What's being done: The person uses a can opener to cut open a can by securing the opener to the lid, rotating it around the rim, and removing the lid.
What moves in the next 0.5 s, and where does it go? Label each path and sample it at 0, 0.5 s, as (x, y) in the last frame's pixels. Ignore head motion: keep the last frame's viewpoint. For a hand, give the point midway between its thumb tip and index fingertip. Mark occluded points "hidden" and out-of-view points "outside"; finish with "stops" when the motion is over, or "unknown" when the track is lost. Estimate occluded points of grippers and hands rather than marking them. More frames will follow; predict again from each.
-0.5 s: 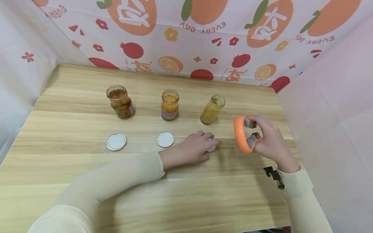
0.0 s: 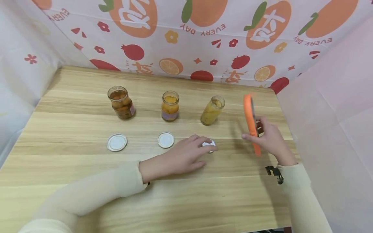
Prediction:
orange jar opener: (252, 124) (244, 136)
left hand: (202, 157) (185, 155)
right hand: (238, 129) (235, 143)

